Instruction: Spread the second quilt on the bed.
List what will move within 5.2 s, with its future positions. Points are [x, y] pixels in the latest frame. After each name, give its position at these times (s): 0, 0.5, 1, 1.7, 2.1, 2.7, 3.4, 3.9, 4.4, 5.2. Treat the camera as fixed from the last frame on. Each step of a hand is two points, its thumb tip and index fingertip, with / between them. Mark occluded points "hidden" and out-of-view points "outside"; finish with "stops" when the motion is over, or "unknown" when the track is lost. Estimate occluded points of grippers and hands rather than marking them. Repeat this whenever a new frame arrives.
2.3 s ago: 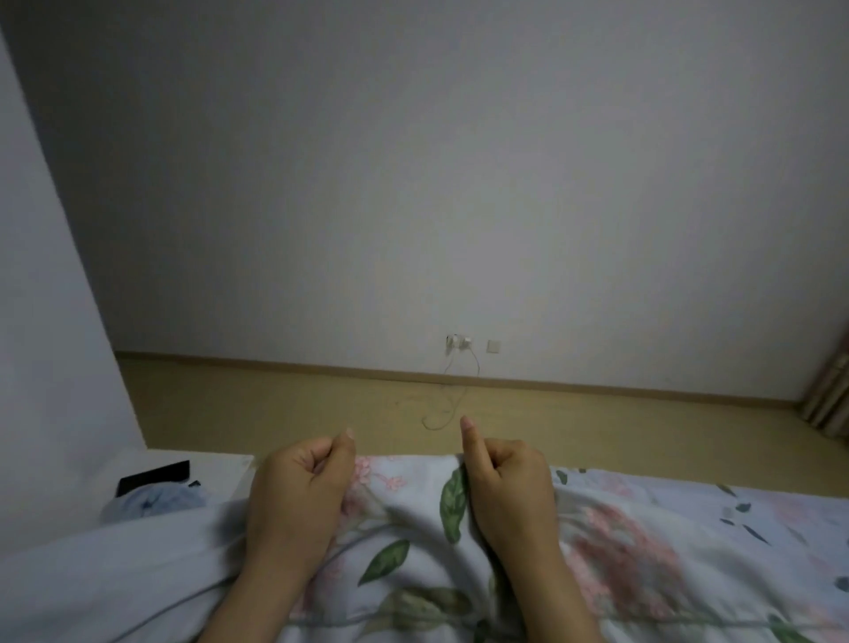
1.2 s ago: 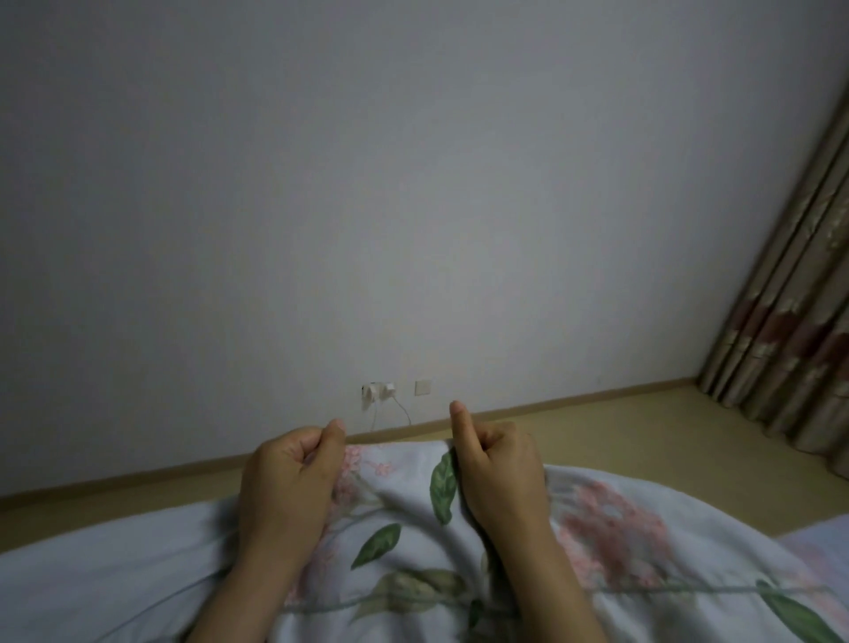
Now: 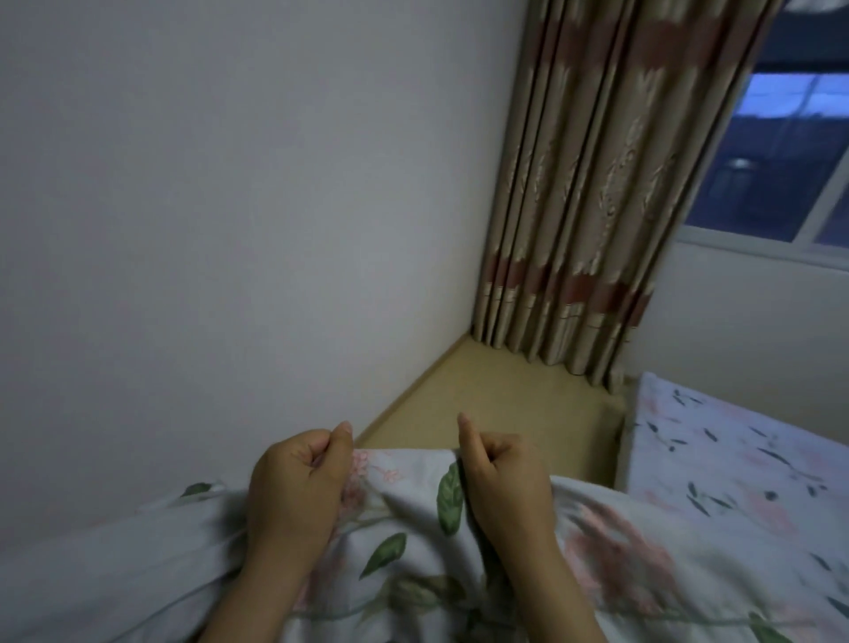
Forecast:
floral pillow: [409, 554] [489, 354] [516, 293] [571, 257] [595, 248] [618, 231] [682, 233] [719, 231] [760, 243] outside
left hand: [347, 424]/[315, 474] [459, 286]/[444, 313] [501, 250]/[485, 267] [565, 226]/[552, 238] [590, 222]/[582, 232] [619, 211]/[611, 219] [685, 213]/[674, 223] [734, 214]/[720, 221] [781, 232]/[765, 234] outside
right hand: [459, 416]/[487, 477] [526, 294]/[538, 328] [550, 256]/[557, 279] [601, 232]/[604, 249] [623, 226]/[627, 240] [647, 215]/[645, 226] [713, 219]/[710, 228] [756, 219]/[746, 228] [801, 234]/[787, 240] outside

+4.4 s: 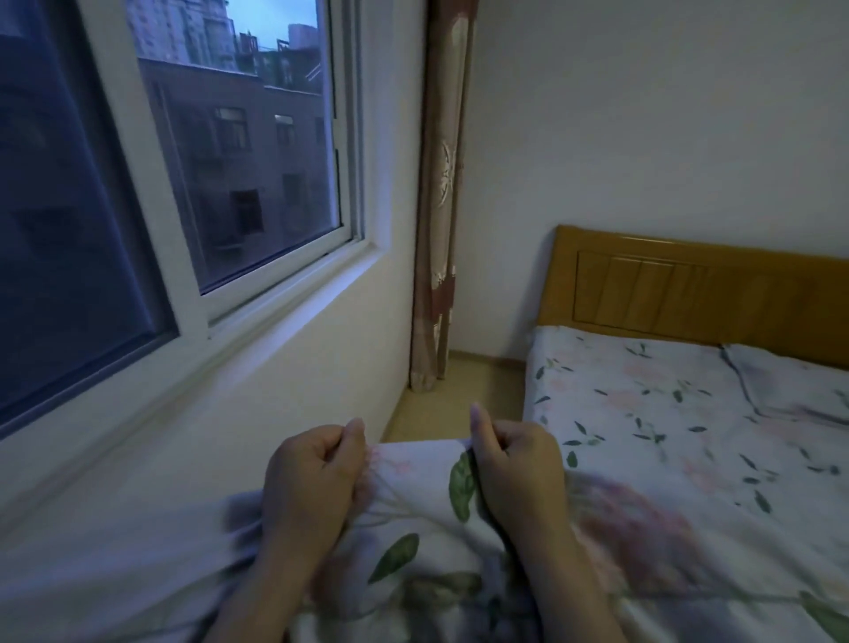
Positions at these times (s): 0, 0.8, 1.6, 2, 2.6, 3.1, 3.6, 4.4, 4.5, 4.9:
floral pillow: [418, 550] [476, 316] [514, 253] [530, 244] [555, 234] [593, 241] [605, 257] [623, 284] [623, 291] [614, 309]
left hand: [358, 419]/[344, 481] [456, 266]/[450, 283] [506, 221]/[498, 232] [527, 217]/[519, 227] [562, 215]/[551, 220] [609, 226]/[597, 229] [632, 252]/[618, 253] [659, 281]/[655, 282] [650, 286]/[648, 288] [616, 303]/[616, 305]
right hand: [469, 404]/[501, 471] [512, 267]/[519, 292] [543, 224]/[544, 239] [558, 219]/[557, 232] [586, 219]/[578, 228] [629, 233]/[619, 239] [639, 259]/[625, 258] [635, 293]/[624, 290] [629, 300]/[624, 299] [614, 320]/[608, 319]

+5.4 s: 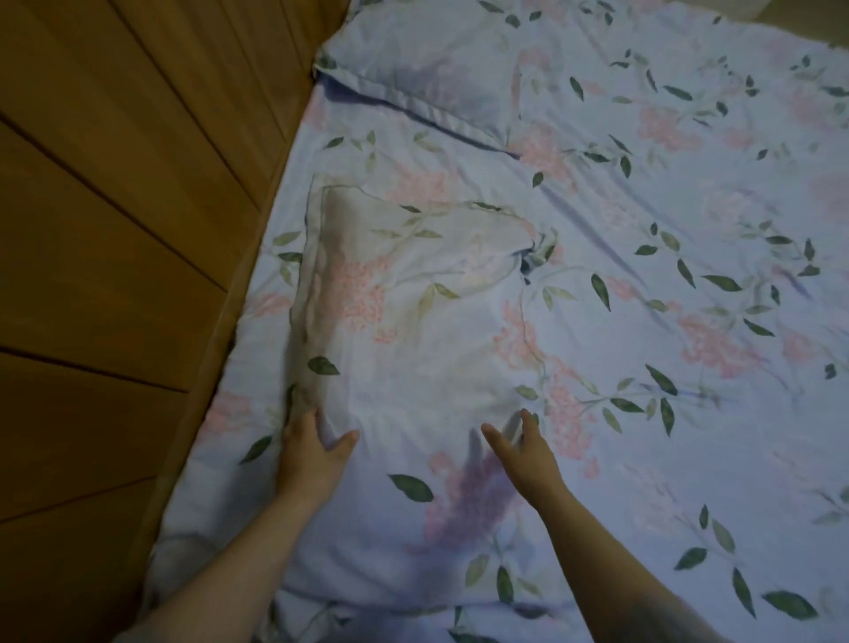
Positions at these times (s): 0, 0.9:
floral pillow: [418, 404] [365, 382]
left hand: [355, 427]/[313, 402] [274, 389]/[219, 377]
right hand: [481, 425]/[521, 406] [457, 409]/[478, 407]

